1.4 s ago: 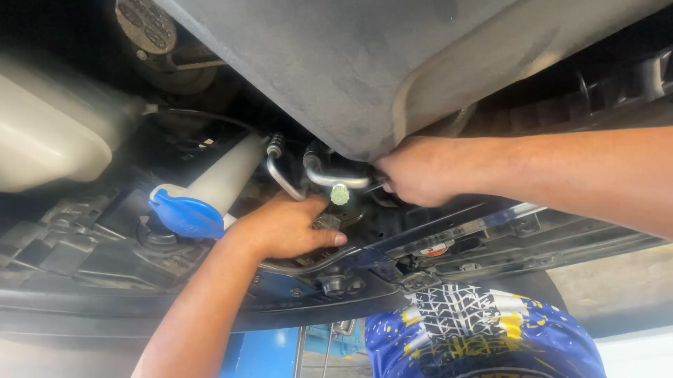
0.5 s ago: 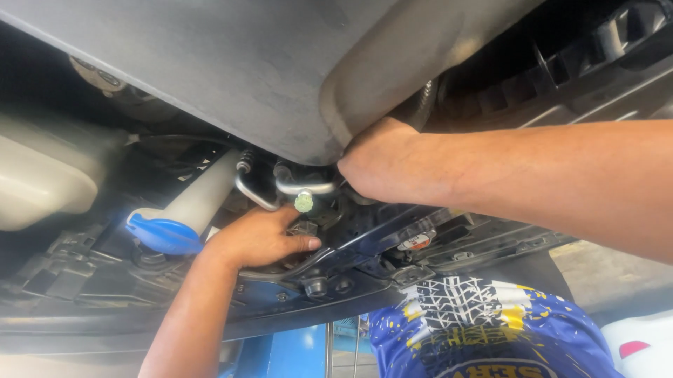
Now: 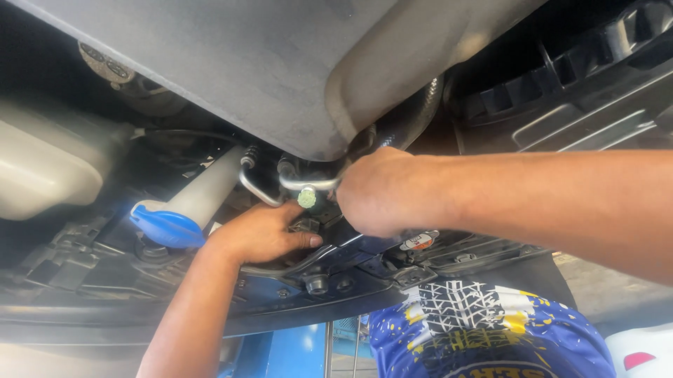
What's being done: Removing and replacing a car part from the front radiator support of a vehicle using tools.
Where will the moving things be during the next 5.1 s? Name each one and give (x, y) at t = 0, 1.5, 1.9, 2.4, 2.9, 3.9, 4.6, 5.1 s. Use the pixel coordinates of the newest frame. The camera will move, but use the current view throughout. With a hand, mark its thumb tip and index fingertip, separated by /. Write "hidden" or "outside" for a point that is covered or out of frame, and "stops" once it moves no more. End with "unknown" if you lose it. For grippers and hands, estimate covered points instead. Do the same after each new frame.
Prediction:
metal ratchet wrench: (335, 218) (345, 188) (332, 220) (345, 188) (351, 177) (352, 172) (350, 187) (336, 203)
left hand: (318, 241)/(302, 217) (316, 236)/(311, 205) (315, 235)/(308, 207) (318, 233)/(310, 191) (321, 234)/(312, 196) (319, 230)/(314, 192) (324, 228)/(319, 187) (323, 231)/(320, 190)
right hand: (389, 225)/(383, 221) (389, 187)/(391, 181) (351, 220)/(372, 216) (360, 197)/(372, 192) (386, 169)/(391, 169) (376, 169)/(383, 167) (361, 189)/(383, 184) (348, 206)/(374, 190)

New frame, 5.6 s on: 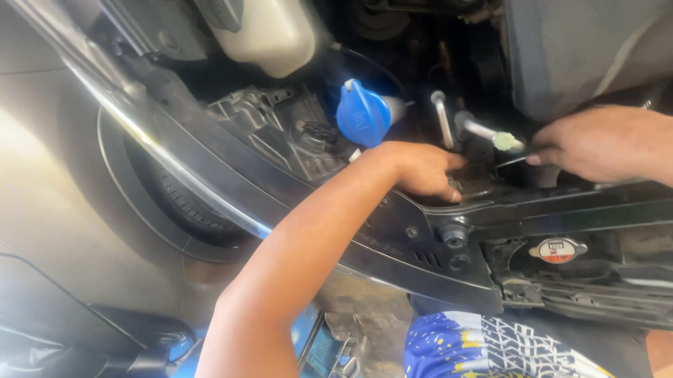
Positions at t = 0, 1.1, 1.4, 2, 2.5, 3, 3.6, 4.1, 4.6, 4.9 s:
metal ratchet wrench: (515, 162) (518, 168) (512, 178) (520, 185) (529, 165) (520, 171) (525, 165) (510, 190) (523, 163) (522, 165)
left hand: (456, 200)/(461, 163) (457, 199)/(462, 160) (455, 202)/(457, 167) (462, 208)/(461, 184) (462, 207)/(464, 181) (460, 202)/(468, 174) (464, 205)/(470, 176) (457, 203)/(464, 175) stops
right hand: (533, 163)/(539, 157) (539, 167)/(561, 165) (525, 181)/(544, 187) (525, 200)/(553, 199) (557, 166)/(559, 168) (533, 175)/(542, 184) (546, 168)/(561, 169) (524, 190)/(553, 188) (538, 166)/(557, 169) (536, 174)/(556, 174)

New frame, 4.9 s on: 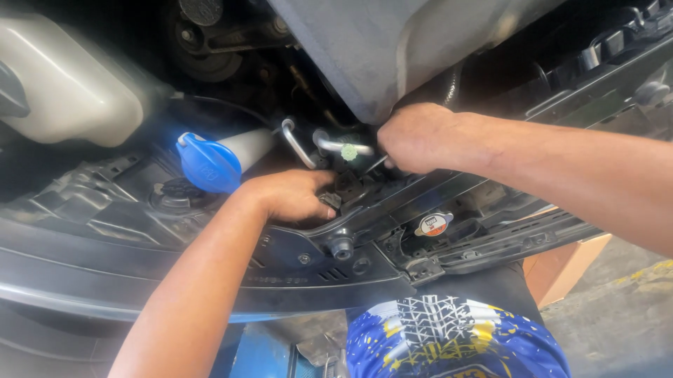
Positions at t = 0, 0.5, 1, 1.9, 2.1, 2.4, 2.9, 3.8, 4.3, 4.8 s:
metal ratchet wrench: (377, 164) (371, 173) (361, 193) (364, 191) (373, 169) (376, 160) (370, 169) hidden hidden (355, 126)
left hand: (331, 216)/(338, 182) (331, 216)/(335, 186) (329, 216)/(336, 186) (329, 216)/(333, 184) (329, 214)/(333, 180) (329, 215)/(334, 184) (326, 213)/(330, 174) (329, 214)/(339, 180) (306, 184)/(305, 148) (320, 183)/(322, 148)
right hand: (390, 168)/(406, 163) (379, 174)/(392, 176) (369, 190)/(396, 179) (373, 189)/(398, 180) (381, 169)/(402, 171) (388, 158)/(401, 158) (379, 168)/(396, 172) (395, 185)/(388, 177) (380, 114)/(376, 112) (384, 86)/(391, 84)

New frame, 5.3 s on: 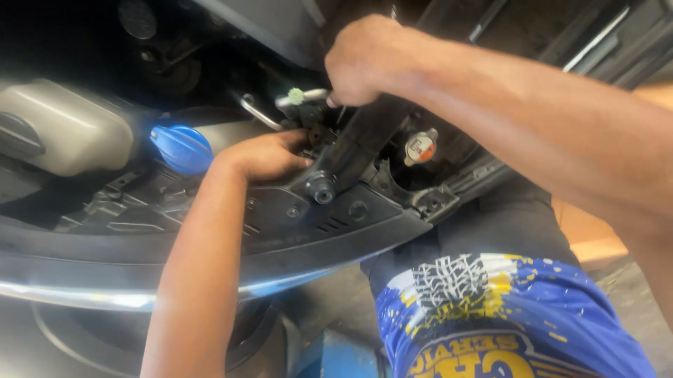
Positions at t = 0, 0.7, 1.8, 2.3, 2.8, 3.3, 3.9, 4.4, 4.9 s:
metal ratchet wrench: (327, 109) (350, 126) (345, 132) (361, 126) (350, 135) (360, 125) (362, 140) (363, 141) (349, 156)
left hand: (309, 166)/(312, 135) (324, 178)/(329, 144) (326, 187)/(333, 156) (327, 188)/(328, 148) (322, 194)/(331, 159) (326, 178)/(337, 154) (317, 203)/(327, 165) (323, 203)/(330, 157) (341, 181)/(348, 156)
right hand: (335, 102)/(358, 86) (365, 111)/(375, 110) (342, 127)/(387, 113) (372, 118)/(393, 111) (350, 129)/(393, 110) (361, 112)/(404, 104) (371, 128)/(386, 125) (371, 133)/(386, 128) (344, 151)/(376, 137)

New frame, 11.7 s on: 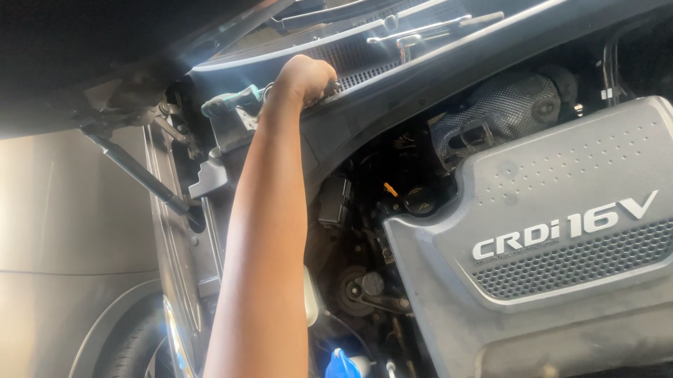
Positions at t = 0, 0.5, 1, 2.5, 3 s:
metal radiator bracket with round rubber bushing: (269, 93) (276, 101) (259, 150) outside outside
left hand: (330, 73)/(328, 85) (261, 103)/(232, 103) (238, 163)/(229, 172) unknown

